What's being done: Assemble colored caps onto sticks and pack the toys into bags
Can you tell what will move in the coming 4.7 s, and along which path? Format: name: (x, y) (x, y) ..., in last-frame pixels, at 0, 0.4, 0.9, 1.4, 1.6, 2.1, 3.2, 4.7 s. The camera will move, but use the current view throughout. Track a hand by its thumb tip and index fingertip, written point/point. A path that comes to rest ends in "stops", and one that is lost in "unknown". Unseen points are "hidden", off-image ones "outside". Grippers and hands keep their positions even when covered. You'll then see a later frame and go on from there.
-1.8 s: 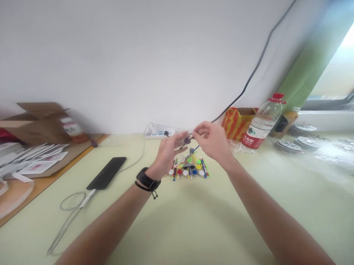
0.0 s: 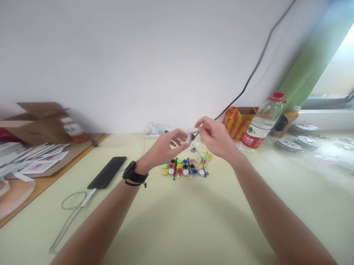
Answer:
clear plastic bag of colorful stick toys: (198, 151) (197, 153) (189, 157) (190, 159) (188, 158) (182, 158) (195, 148) (194, 180)
left hand: (191, 144)/(190, 142) (190, 145)/(189, 148) (189, 150)/(190, 152) (188, 150)/(189, 153) (187, 150)/(190, 153) (181, 146)/(182, 148) (202, 156)/(200, 151) (201, 195)/(200, 180)
right hand: (201, 130)/(197, 131) (205, 131)/(201, 128) (203, 132)/(198, 132) (204, 133)/(199, 133) (199, 135)/(197, 133) (193, 143)/(192, 137) (206, 127)/(207, 129) (197, 164)/(197, 166)

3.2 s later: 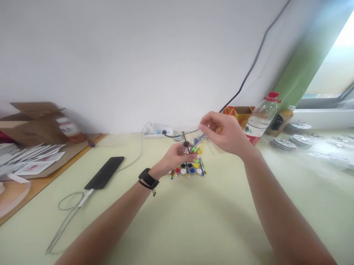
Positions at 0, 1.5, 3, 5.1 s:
clear plastic bag of colorful stick toys: (191, 148) (191, 179) (191, 185) (191, 187)
left hand: (199, 156)/(197, 151) (198, 194)/(197, 179) (200, 193)/(200, 187) (194, 198)/(198, 187)
right hand: (202, 128)/(203, 129) (194, 164)/(194, 165) (202, 179)/(201, 176) unknown

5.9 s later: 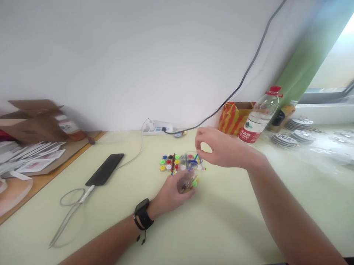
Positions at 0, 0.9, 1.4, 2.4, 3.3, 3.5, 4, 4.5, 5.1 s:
clear plastic bag of colorful stick toys: (189, 179) (184, 175) (187, 178) (190, 188) (190, 185) (189, 185) (190, 189) (193, 201) (192, 199)
left hand: (195, 191)/(196, 175) (192, 182)/(189, 174) (194, 187)/(193, 173) (189, 172)/(189, 177) (180, 165)/(182, 163) (180, 164)/(182, 164) (186, 168)/(187, 171) (191, 176)/(190, 179) (189, 175)/(189, 176)
right hand: (203, 153)/(204, 156) (194, 161)/(190, 161) (194, 165)/(196, 168) (194, 175)/(194, 166) (202, 167)/(196, 165) (205, 166)/(198, 168) (200, 169)/(197, 166) (195, 175)/(196, 181) (197, 174)/(200, 180)

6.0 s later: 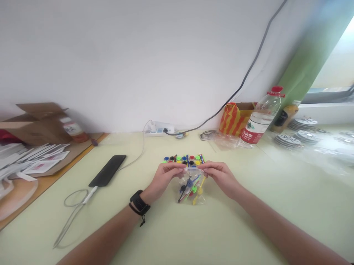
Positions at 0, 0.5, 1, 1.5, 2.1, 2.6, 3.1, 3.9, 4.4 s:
clear plastic bag of colorful stick toys: (191, 186) (191, 185) (192, 183) (192, 183) (191, 190) (195, 201) (198, 200) (195, 207) (201, 212)
left hand: (184, 170)/(187, 168) (186, 170)/(186, 167) (183, 170)/(184, 167) (185, 171)/(185, 170) (189, 174)/(189, 172) (194, 183)/(195, 188) (193, 185)/(191, 189) (197, 188)/(196, 192) (194, 195)/(191, 196)
right hand: (203, 170)/(198, 169) (200, 170)/(198, 169) (203, 168)/(199, 168) (201, 168)/(199, 169) (197, 176)/(196, 179) (195, 183)/(199, 191) (200, 184)/(210, 190) (196, 189)/(208, 195) (203, 199)/(212, 201)

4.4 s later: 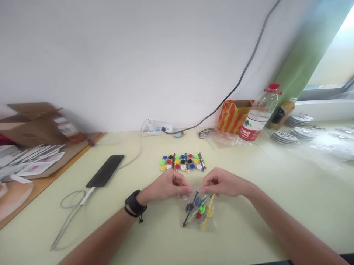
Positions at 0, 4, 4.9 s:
clear plastic bag of colorful stick toys: (199, 210) (249, 155) (249, 155)
left hand: (193, 193)/(189, 195) (272, 214)/(278, 207) (194, 168)/(195, 168)
right hand: (202, 197)/(210, 198) (203, 162)/(207, 166) (205, 162)/(211, 165)

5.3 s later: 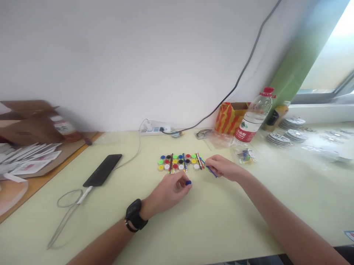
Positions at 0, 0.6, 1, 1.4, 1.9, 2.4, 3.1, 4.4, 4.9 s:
blue round cap: (188, 183) (184, 178) (186, 178) (188, 180) (188, 179) (189, 185) (187, 190) (189, 180) (187, 177)
blue plastic stick: (209, 169) (198, 170) (189, 176) (185, 178) (185, 181) (183, 187) (185, 188) (190, 181) (187, 174)
left hand: (192, 186)/(189, 186) (187, 183)/(188, 176) (190, 186)/(191, 177) (193, 186)/(193, 180) (192, 185)/(193, 180) (189, 189)/(192, 187) (189, 191)/(190, 190) (189, 182)/(188, 178) (188, 181)/(186, 177)
right hand: (206, 167)/(214, 169) (199, 170)/(202, 173) (196, 178)/(194, 175) (192, 183)/(194, 182) (195, 184)/(195, 184) (194, 188)/(196, 185) (193, 187)/(197, 180) (192, 180)/(196, 175) (193, 177)/(194, 159)

